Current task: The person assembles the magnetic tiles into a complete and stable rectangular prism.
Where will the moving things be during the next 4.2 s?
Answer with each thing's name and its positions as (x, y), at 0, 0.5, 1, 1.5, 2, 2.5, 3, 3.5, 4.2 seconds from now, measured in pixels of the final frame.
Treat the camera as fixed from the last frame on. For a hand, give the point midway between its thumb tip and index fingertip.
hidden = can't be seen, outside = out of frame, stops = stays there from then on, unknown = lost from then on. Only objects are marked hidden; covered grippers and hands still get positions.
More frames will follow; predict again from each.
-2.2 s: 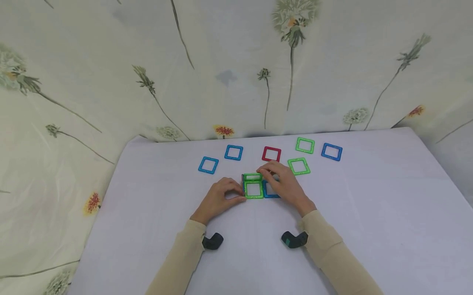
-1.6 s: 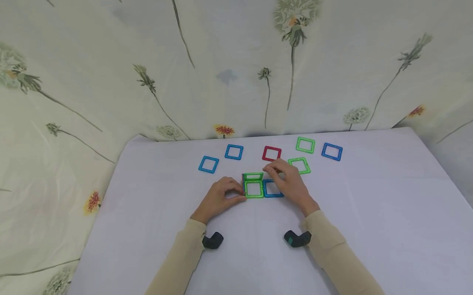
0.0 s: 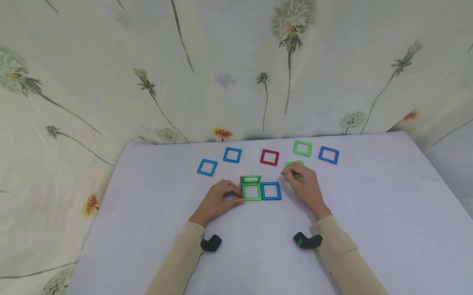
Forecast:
green square magnetic tile: (296, 169) (296, 169) (296, 169) (296, 169) (295, 167) (291, 166) (283, 168) (290, 164) (286, 167)
right hand: (290, 171) (294, 167) (296, 164) (300, 166) (301, 170) (300, 168) (296, 170) (306, 165) (301, 168)

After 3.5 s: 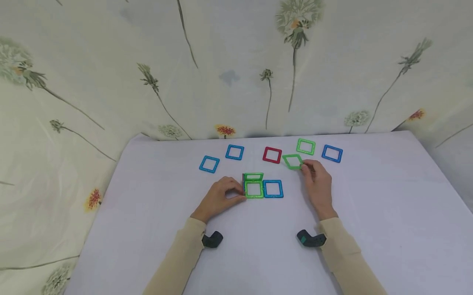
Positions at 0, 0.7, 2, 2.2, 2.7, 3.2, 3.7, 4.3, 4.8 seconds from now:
green square magnetic tile: (293, 162) (289, 165) (282, 171) (281, 171) (280, 172) (279, 174) (279, 175) (276, 175) (275, 175)
right hand: (309, 164) (304, 166) (296, 172) (295, 173) (295, 174) (294, 174) (293, 175) stops

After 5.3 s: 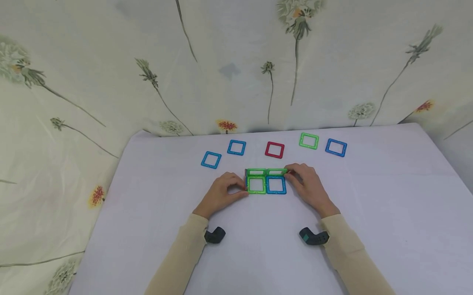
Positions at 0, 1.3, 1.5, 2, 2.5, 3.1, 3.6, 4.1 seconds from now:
right hand: (291, 172) (291, 171) (291, 171) (292, 172) (292, 172) (294, 169) (296, 164) (290, 158)

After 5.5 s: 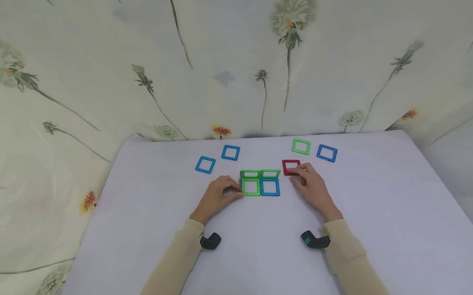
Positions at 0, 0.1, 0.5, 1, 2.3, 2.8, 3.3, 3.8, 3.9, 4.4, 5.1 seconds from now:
red and green square magnetic tile: (291, 167) (292, 168) (292, 170) (292, 171) (299, 172) (295, 178) (292, 179) (291, 179) (290, 178) (288, 177) (285, 177)
right hand: (297, 174) (296, 174) (297, 176) (298, 177) (305, 170) (303, 171) (300, 172) (297, 171) (297, 171) (295, 170) (293, 169)

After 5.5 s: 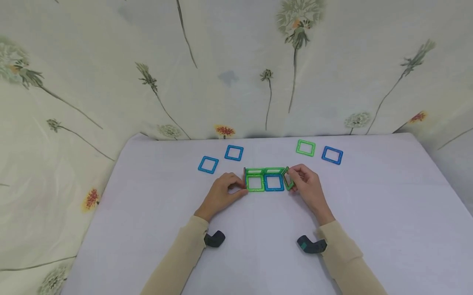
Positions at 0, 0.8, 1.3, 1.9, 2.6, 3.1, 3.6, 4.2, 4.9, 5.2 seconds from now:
left hand: (255, 188) (255, 188) (255, 188) (255, 188) (252, 178) (260, 166) (257, 165) (257, 163) (251, 168) (251, 180)

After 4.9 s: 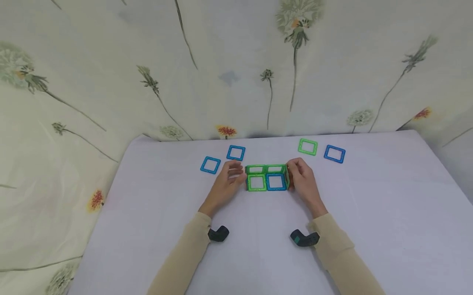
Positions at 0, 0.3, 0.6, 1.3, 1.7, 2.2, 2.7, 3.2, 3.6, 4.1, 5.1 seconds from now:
blue and red square magnetic tile: (334, 154) (334, 154) (334, 154) (334, 154) (334, 155) (335, 154) (336, 154) (333, 161) (333, 165) (328, 171) (320, 171)
left hand: (252, 168) (253, 180) (256, 186) (256, 186) (257, 185) (259, 184) stops
right hand: (296, 163) (300, 163) (307, 164) (344, 156) (344, 157) (343, 160) (350, 158) (350, 161) (350, 163) (343, 169) (338, 169)

